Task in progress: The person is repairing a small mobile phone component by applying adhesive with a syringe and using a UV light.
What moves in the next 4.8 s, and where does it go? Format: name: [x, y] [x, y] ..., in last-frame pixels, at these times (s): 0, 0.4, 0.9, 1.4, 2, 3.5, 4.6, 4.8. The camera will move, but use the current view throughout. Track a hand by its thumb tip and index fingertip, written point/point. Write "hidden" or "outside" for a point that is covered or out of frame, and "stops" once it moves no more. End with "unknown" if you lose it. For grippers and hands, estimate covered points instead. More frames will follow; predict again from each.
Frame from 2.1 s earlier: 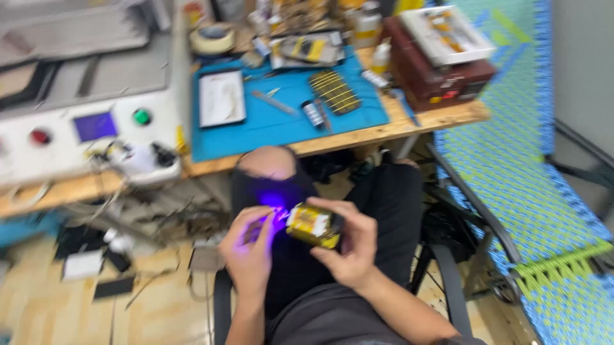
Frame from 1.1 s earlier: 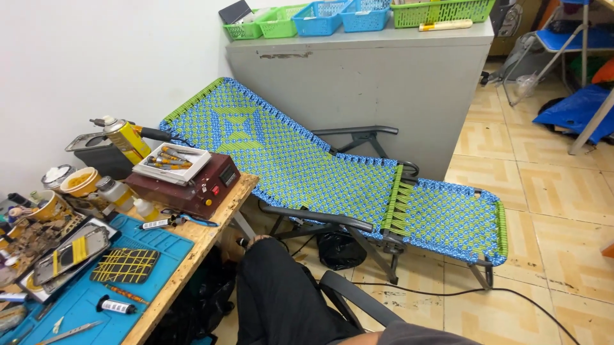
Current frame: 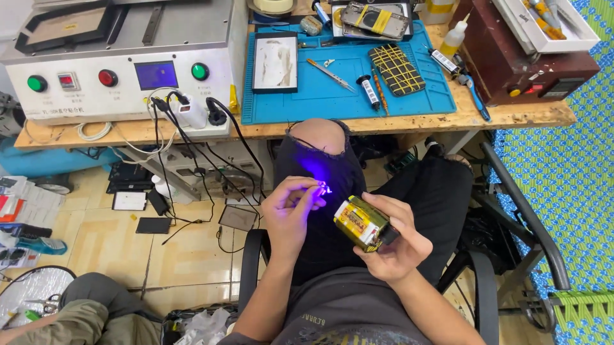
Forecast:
yellow-taped UV lamp with battery pack: [364, 223] [365, 220] [363, 217] [360, 216] [362, 217] [394, 284] stops
small black phone component: [322, 188] [323, 186] [323, 182] [321, 185] [320, 186] [330, 231] stops
left hand: [320, 186]/[320, 184] [321, 186]/[317, 184] [320, 187]/[314, 182] [317, 185]/[312, 183] [315, 185]/[310, 179] [329, 238]/[312, 235] stops
right hand: [354, 248]/[395, 223] [355, 244]/[397, 221] [354, 241]/[395, 218] [350, 240]/[390, 217] [353, 240]/[393, 216] [382, 326]/[448, 283] [376, 325]/[438, 288] [376, 321]/[436, 291]

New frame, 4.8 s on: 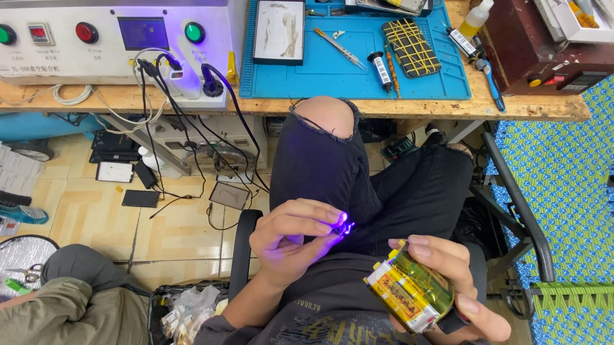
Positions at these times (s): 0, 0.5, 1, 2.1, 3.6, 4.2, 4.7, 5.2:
yellow-taped UV lamp with battery pack: [412, 289] [417, 286] [408, 278] [397, 266] [405, 282] [406, 286] [402, 293] [409, 292]
left hand: [342, 233]/[326, 230] [344, 234]/[325, 225] [342, 230]/[328, 216] [348, 229]/[334, 225] [344, 236]/[325, 234] [343, 235]/[323, 231] [342, 237]/[328, 236] [341, 236]/[330, 237]
right hand: [387, 321]/[462, 298] [389, 313]/[474, 294] [396, 308]/[463, 278] [387, 296]/[448, 269] [385, 313]/[458, 293] [385, 312]/[463, 289] [376, 318]/[455, 295] [391, 324]/[466, 297]

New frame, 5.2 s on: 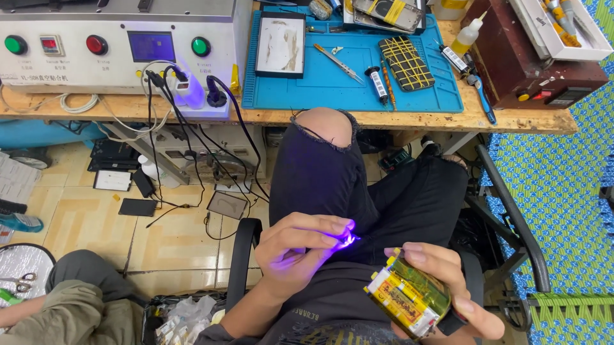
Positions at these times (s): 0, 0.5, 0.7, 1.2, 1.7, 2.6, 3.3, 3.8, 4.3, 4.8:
yellow-taped UV lamp with battery pack: [409, 295] [413, 290] [413, 287] [406, 280] [401, 279] [402, 270] stops
small black phone component: [347, 239] [341, 230] [338, 227] [343, 230] [345, 228] stops
left hand: [343, 241]/[332, 241] [343, 238]/[327, 232] [340, 235]/[326, 229] [341, 233]/[334, 230] [345, 234]/[334, 227] [346, 231]/[341, 216] [346, 234]/[340, 219] [346, 234]/[339, 216] [350, 234]/[345, 218] [352, 233]/[345, 221]
right hand: [391, 328]/[463, 298] [394, 319]/[464, 303] [397, 318]/[464, 293] [393, 309]/[456, 285] [391, 311]/[451, 282] [392, 300]/[452, 275] [392, 301]/[452, 274] [392, 303]/[448, 278] [387, 294]/[447, 271] [390, 301]/[450, 277]

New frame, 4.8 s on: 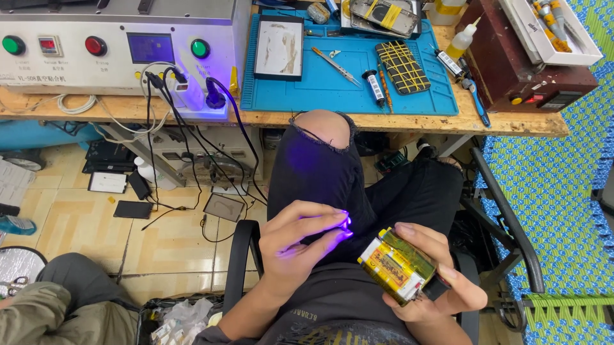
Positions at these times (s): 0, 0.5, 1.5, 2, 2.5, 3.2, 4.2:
yellow-taped UV lamp with battery pack: [398, 267] [398, 267] [405, 108] [316, 77] [319, 83] stops
small black phone component: [345, 224] [344, 226] [334, 225] [309, 231] [312, 236] [305, 229] [305, 241]
adhesive syringe with blue and red label: [375, 87] [375, 87] [375, 87] [375, 87] [382, 95] [436, 60] [405, 280]
left hand: [349, 231]/[343, 218] [350, 232]/[342, 219] [337, 233]/[332, 216] [311, 232]/[308, 218] [315, 238]/[309, 228] [312, 239]/[301, 219] [318, 257]/[299, 232]
right hand: [387, 297]/[446, 272] [385, 296]/[447, 267] [407, 122]/[450, 77] [312, 92]/[320, 62] [373, 88]/[393, 93] [429, 72]/[425, 58] [391, 272]/[399, 254]

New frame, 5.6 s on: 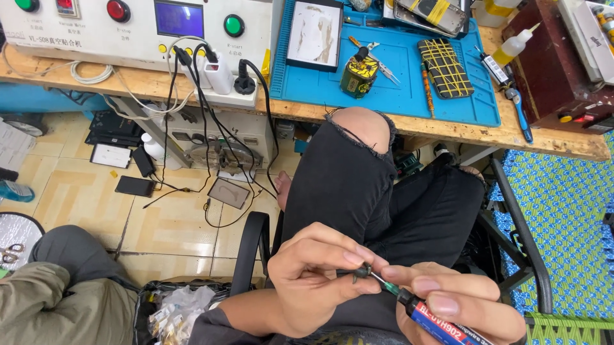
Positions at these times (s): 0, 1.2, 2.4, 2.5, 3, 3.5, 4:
adhesive syringe with blue and red label: [439, 324] [441, 316] [458, 329] [455, 328] [441, 325] [438, 322] [438, 322]
right hand: [415, 319]/[439, 300] [423, 317]/[445, 295] [434, 324]/[444, 285] [419, 316]/[436, 294] [407, 319]/[430, 296] [410, 324]/[431, 296] [409, 325]/[429, 295]

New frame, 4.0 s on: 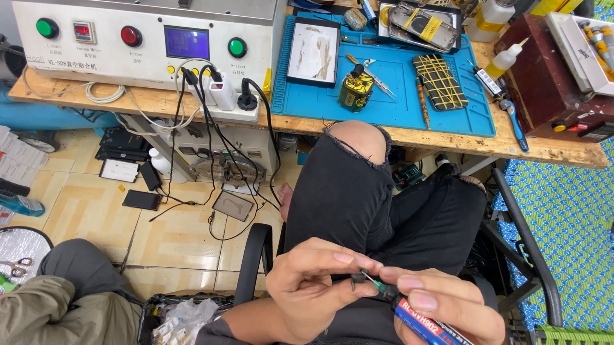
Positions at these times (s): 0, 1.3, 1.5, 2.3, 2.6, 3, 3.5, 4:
left hand: [372, 292]/[349, 262] [370, 289]/[341, 261] [370, 289]/[341, 261] [372, 289]/[349, 268] [375, 287]/[355, 274] [374, 287]/[353, 270] [373, 286]/[351, 269] [371, 284]/[351, 264]
right hand: [402, 327]/[420, 297] [408, 314]/[426, 298] [408, 320]/[424, 299] [405, 324]/[427, 300] [403, 324]/[422, 299] [402, 320]/[422, 299] [403, 320]/[419, 297] [407, 313]/[426, 296]

